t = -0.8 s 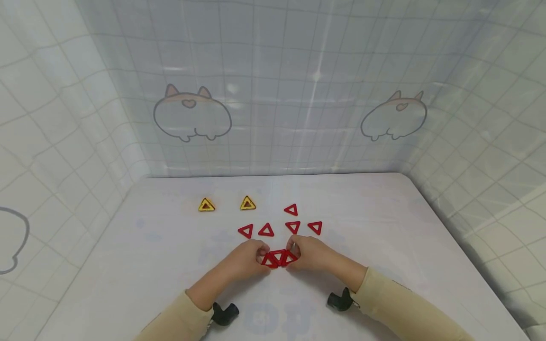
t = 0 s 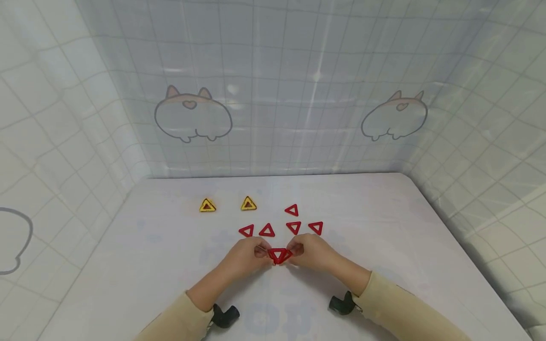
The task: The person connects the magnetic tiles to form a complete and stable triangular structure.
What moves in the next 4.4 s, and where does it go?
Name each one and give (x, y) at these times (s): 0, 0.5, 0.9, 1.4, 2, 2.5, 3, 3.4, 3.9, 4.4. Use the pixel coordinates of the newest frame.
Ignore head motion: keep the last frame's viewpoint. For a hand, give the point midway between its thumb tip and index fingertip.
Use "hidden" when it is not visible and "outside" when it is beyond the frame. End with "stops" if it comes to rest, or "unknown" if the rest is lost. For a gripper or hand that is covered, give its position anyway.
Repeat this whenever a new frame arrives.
left hand: (264, 260) (265, 257) (266, 257) (269, 258) (272, 259) (272, 259) (274, 258) stops
right hand: (280, 260) (277, 257) (275, 256) (275, 256) (279, 245) (287, 217) (287, 209) (284, 212) (286, 213) (289, 212)

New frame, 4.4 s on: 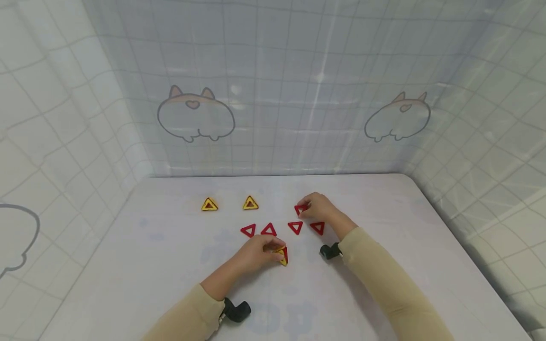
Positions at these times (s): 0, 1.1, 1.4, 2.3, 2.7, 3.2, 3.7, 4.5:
red triangular magnetic tile: (301, 209) (308, 218) (307, 230) (297, 251) (295, 253) (293, 253) (289, 252) (285, 253)
right hand: (291, 212) (299, 221) (298, 234) (287, 255) (285, 257) (283, 257) (282, 255) (277, 255)

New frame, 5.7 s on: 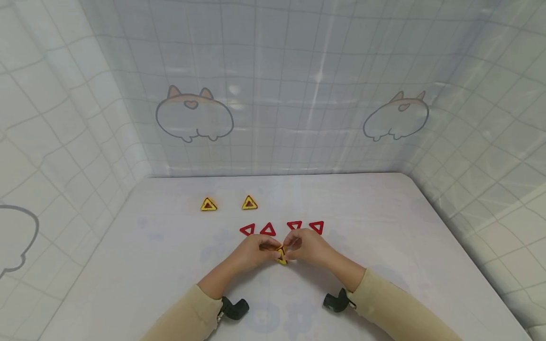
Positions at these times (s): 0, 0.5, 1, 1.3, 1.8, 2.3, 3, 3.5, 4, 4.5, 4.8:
red and yellow magnetic tile assembly: (282, 256) (278, 256) (281, 249) (288, 231) (295, 202) stops
red triangular magnetic tile: (248, 229) (248, 229) (248, 229) (248, 230) (247, 230) (246, 233) (247, 240) (258, 250) (263, 253) (269, 253) (270, 254)
left hand: (273, 254) (259, 244) (244, 232) (244, 233) (244, 234) (243, 236) (244, 245) (254, 255) (260, 259) (267, 260) (266, 260)
right hand: (276, 255) (270, 255) (273, 248) (281, 228) (287, 199) (286, 197) (295, 203) (306, 228) (308, 232) (304, 240) (303, 242)

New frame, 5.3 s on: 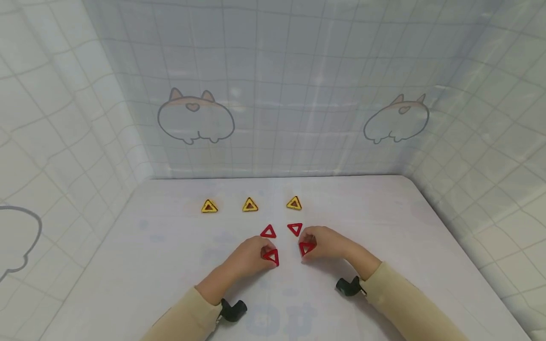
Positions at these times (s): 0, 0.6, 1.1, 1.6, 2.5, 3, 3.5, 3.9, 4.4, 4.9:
red triangular magnetic tile: (269, 232) (269, 232) (269, 232) (269, 232) (269, 231) (266, 236) (266, 249) (269, 254) (272, 253) (273, 251)
red triangular magnetic tile: (305, 248) (294, 253) (293, 253) stops
left hand: (268, 261) (274, 261) (275, 260) (273, 259) (263, 234) (261, 239) (260, 254) (263, 260) stops
right hand: (294, 254) (281, 259) (280, 259) (282, 260) stops

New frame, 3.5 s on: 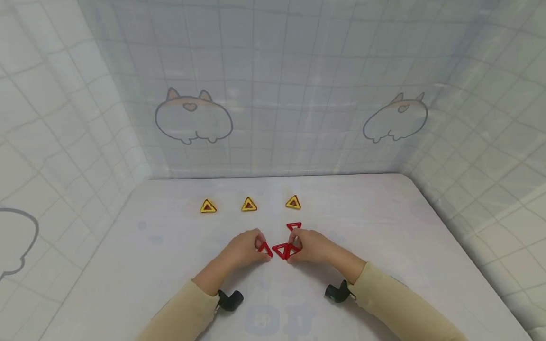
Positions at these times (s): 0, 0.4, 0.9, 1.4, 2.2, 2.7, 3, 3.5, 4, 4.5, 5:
left hand: (259, 255) (262, 260) (265, 260) (265, 258) (266, 252) (267, 250) (267, 249) (268, 250) (270, 251) stops
right hand: (282, 255) (282, 255) (282, 255) (282, 256) (280, 254) (277, 250) (275, 249) (273, 249) (276, 243) (288, 228) (287, 230)

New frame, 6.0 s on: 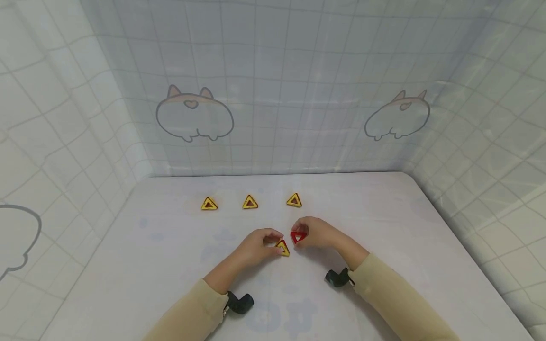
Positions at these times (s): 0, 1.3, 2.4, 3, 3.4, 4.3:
red triangular magnetic tile: (282, 247) (283, 248) (283, 248) (282, 248) (282, 249) (305, 233)
red triangular magnetic tile: (298, 237) (292, 246) (286, 247) hidden hidden hidden
left hand: (276, 247) (275, 247) (274, 247) (273, 247) (268, 248) (238, 237)
right hand: (287, 242) (283, 251) (278, 248) (278, 248) (274, 246) (296, 232)

